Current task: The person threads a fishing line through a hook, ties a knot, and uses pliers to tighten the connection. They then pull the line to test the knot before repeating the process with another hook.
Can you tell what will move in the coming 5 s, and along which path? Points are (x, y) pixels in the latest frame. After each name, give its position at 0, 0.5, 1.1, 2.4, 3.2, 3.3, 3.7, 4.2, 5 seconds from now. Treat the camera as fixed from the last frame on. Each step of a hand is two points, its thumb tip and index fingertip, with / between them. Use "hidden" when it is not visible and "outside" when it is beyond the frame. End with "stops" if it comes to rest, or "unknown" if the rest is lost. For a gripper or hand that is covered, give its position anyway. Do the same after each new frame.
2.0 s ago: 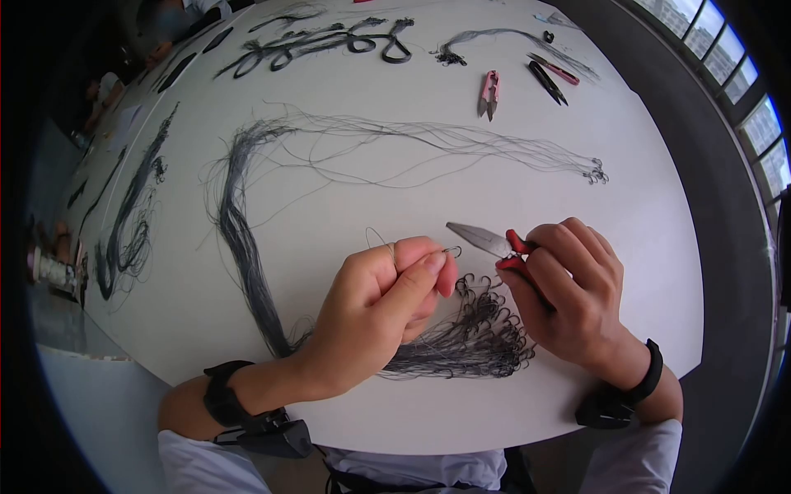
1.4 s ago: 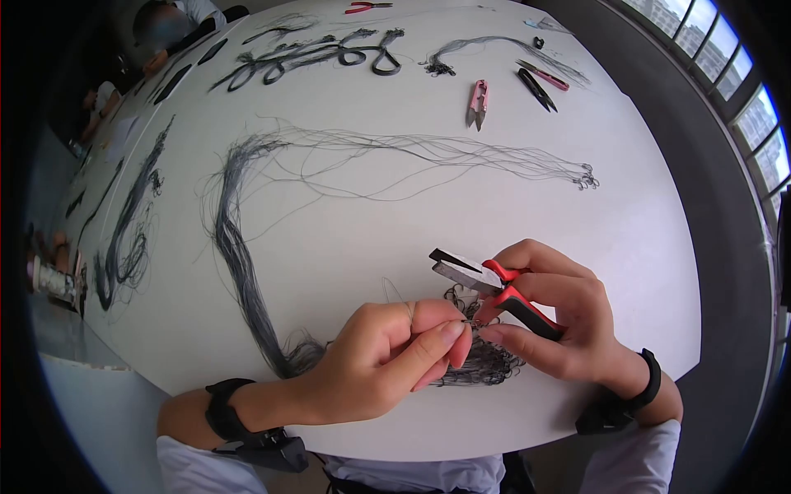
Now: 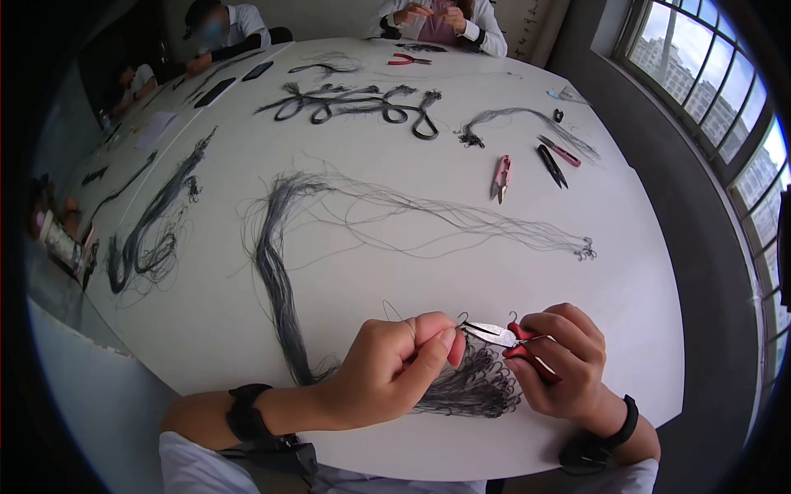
single fishing hook with line: (462, 320) (463, 317) (457, 325) (469, 336) (465, 330) (467, 332) (489, 380) (491, 368) (489, 374)
left hand: (443, 335)/(442, 363) (446, 333)/(444, 362) (442, 335)/(455, 352) (463, 347)/(461, 387) (453, 336)/(460, 369) (455, 341)/(461, 376) (471, 386)/(464, 420) (465, 374)/(480, 367) (468, 382)/(479, 375)
right hand: (506, 359)/(528, 351) (508, 359)/(529, 352) (502, 358)/(520, 352) (501, 365)/(527, 353) (500, 359)/(521, 353) (503, 353)/(520, 348) (502, 383)/(503, 370) stops

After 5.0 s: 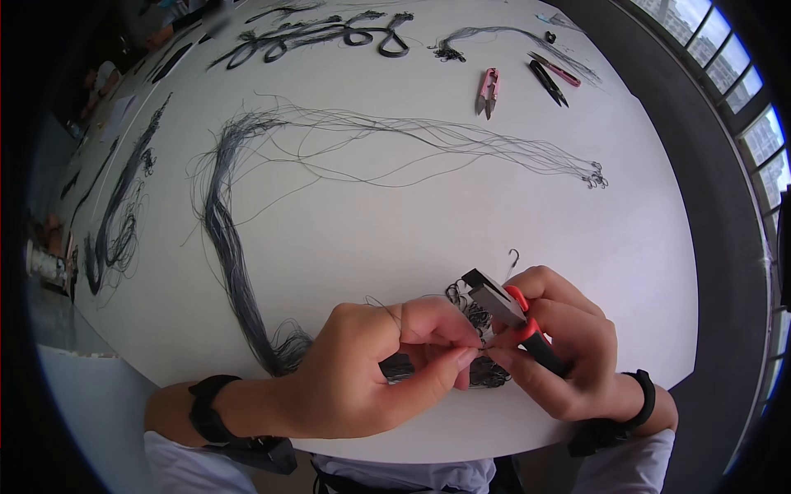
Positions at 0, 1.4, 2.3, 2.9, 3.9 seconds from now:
red and black pliers: (524, 321) (529, 282) (584, 205) (559, 217) (576, 227)
single fishing hook with line: (483, 348) (493, 318) (552, 231) (506, 203) (506, 203)
left hand: (455, 358)/(470, 347) (418, 301)/(471, 296) (299, 177)/(380, 149) (288, 179)/(367, 207) (339, 220)/(403, 285)
right hand: (504, 352)/(502, 341) (504, 331)/(498, 324) (562, 239)/(561, 241) (555, 236)/(570, 225) unknown

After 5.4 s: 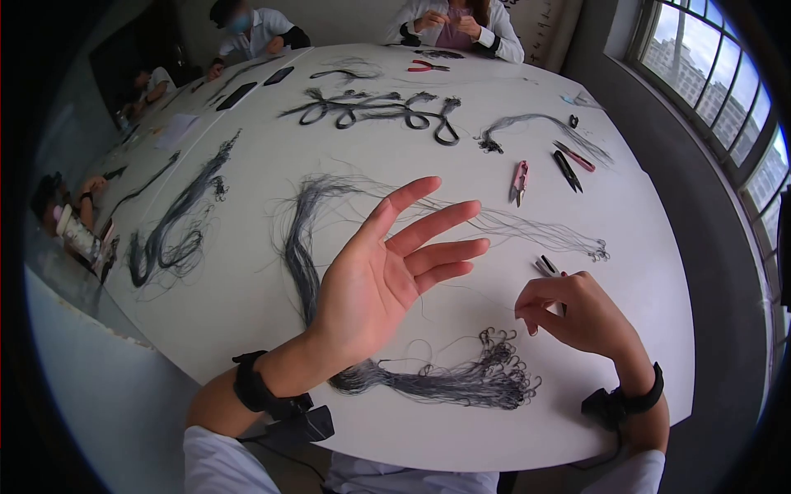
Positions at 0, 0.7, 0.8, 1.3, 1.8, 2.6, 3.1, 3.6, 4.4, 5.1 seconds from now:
single fishing hook with line: (517, 315) (537, 394) (558, 364) (567, 293) (577, 264) (494, 334) (498, 357) (488, 323) (501, 347) (482, 301)
left hand: (389, 202)/(443, 185) (470, 276)/(491, 307) (486, 302)/(498, 345) (501, 375)/(482, 434) (497, 397)/(475, 469) (487, 320)/(499, 348) (492, 361)/(482, 412) (480, 343)/(477, 377) (485, 356)/(485, 386) (467, 294)/(450, 339)
right hand: (535, 306)/(527, 307) (554, 387)/(549, 398) (567, 367)/(566, 368) (573, 293)/(581, 284) (578, 267)/(593, 264) (506, 368)/(487, 354) (517, 364)/(516, 354) (534, 319)/(543, 289) (523, 352)/(519, 339) (565, 311)/(579, 298)

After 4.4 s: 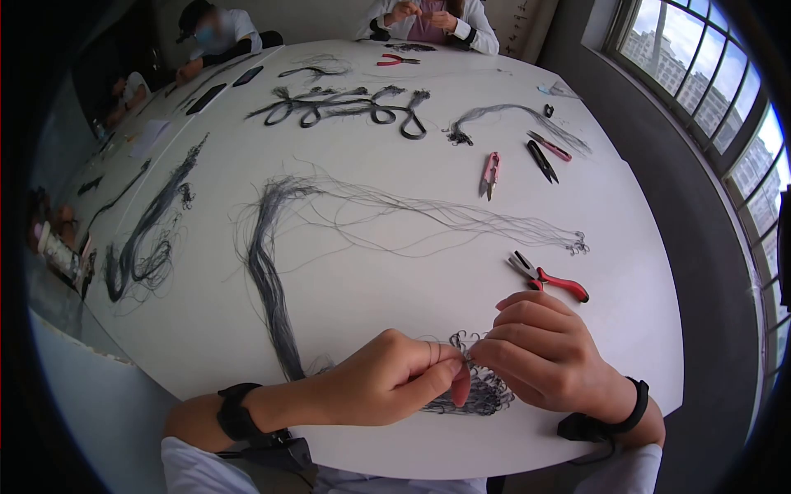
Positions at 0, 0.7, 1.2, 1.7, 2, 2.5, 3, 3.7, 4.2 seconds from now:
red and black pliers: (543, 278) (539, 281) (514, 325) (500, 338) (500, 342) (492, 350) (497, 348) stops
single fishing hook with line: (468, 356) (442, 309) (435, 295) (450, 314) (450, 313) (444, 308) (448, 312) (442, 312) (450, 336)
left hand: (450, 366)/(454, 397) (425, 303)/(410, 351) (413, 288)/(394, 327) (427, 315)/(419, 363) (426, 319)/(424, 363) (418, 330)/(424, 327) (417, 331)/(420, 323) (427, 337)/(431, 351) (432, 342)/(434, 380)
right hand: (493, 360)/(486, 348) (542, 310)/(556, 296) (503, 346)/(524, 330) (492, 362)/(509, 346) (493, 361)/(510, 348) (484, 372)/(498, 362) (493, 361)/(510, 357) (496, 359)/(516, 353) (481, 370)/(509, 355)

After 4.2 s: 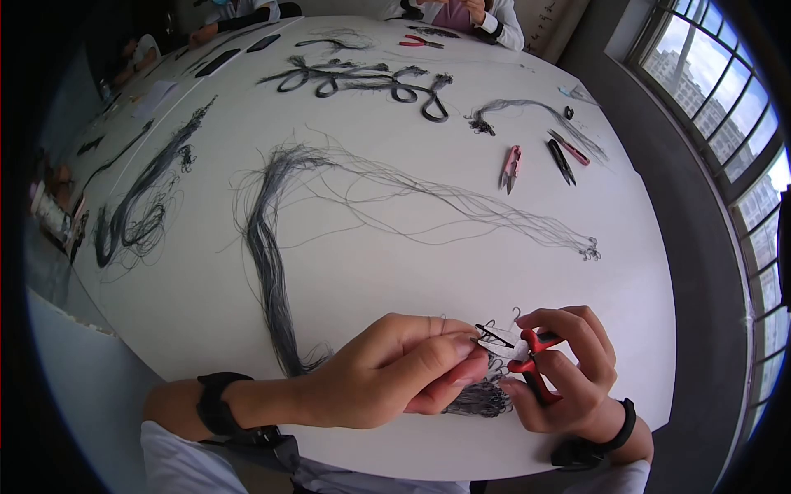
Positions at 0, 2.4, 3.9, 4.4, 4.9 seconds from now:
red and black pliers: (529, 357) (527, 311) (499, 298) stops
single fishing hook with line: (481, 337) (479, 292) hidden (498, 372) (499, 375)
right hand: (498, 373)/(530, 359) (522, 319)/(536, 325) (505, 322)/(518, 300) (514, 386)/(502, 397) (507, 387)/(497, 402)

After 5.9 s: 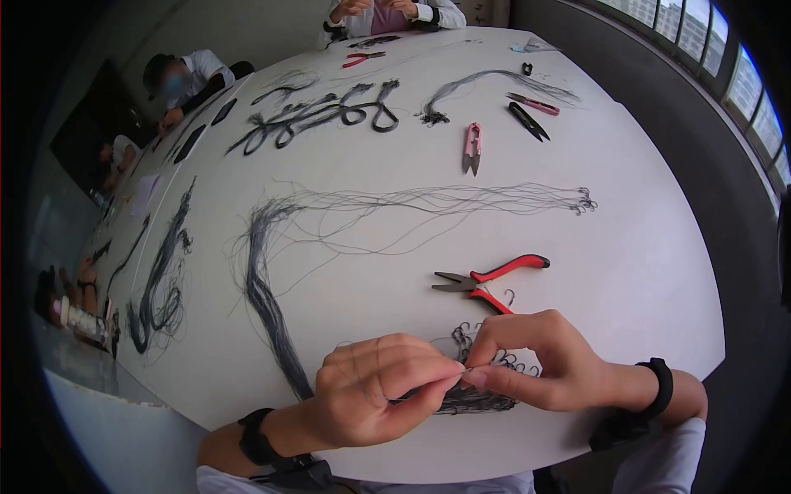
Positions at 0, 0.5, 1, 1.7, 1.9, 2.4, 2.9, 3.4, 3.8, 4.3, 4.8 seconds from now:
single fishing hook with line: (467, 369) (472, 341) (533, 241) (578, 204) (575, 204) (574, 202) hidden hidden hidden hidden hidden
thin bundle of hooked fishing lines: (439, 200) (439, 200) (439, 200) (439, 200) (439, 200) (439, 200) (449, 199) (472, 203) (475, 202) (468, 209) (448, 207)
left hand: (439, 374)/(452, 367) (378, 291)/(422, 308) (324, 229)/(354, 237) (241, 201)/(261, 185) (228, 197)/(249, 182) (348, 235)/(342, 182) (394, 255)/(387, 173) (388, 221)/(388, 212) (394, 233)/(389, 217) (374, 233)/(370, 227) (322, 230)/(321, 221)
right hand: (476, 382)/(476, 379) (494, 345)/(488, 347) (540, 243)/(539, 259) (579, 197)/(580, 212) (577, 198)/(578, 211) (578, 201)/(584, 215) (573, 209)/(572, 197) (582, 202)/(581, 200) (581, 195)/(581, 181) (586, 197)/(584, 194) (586, 194)/(586, 194)

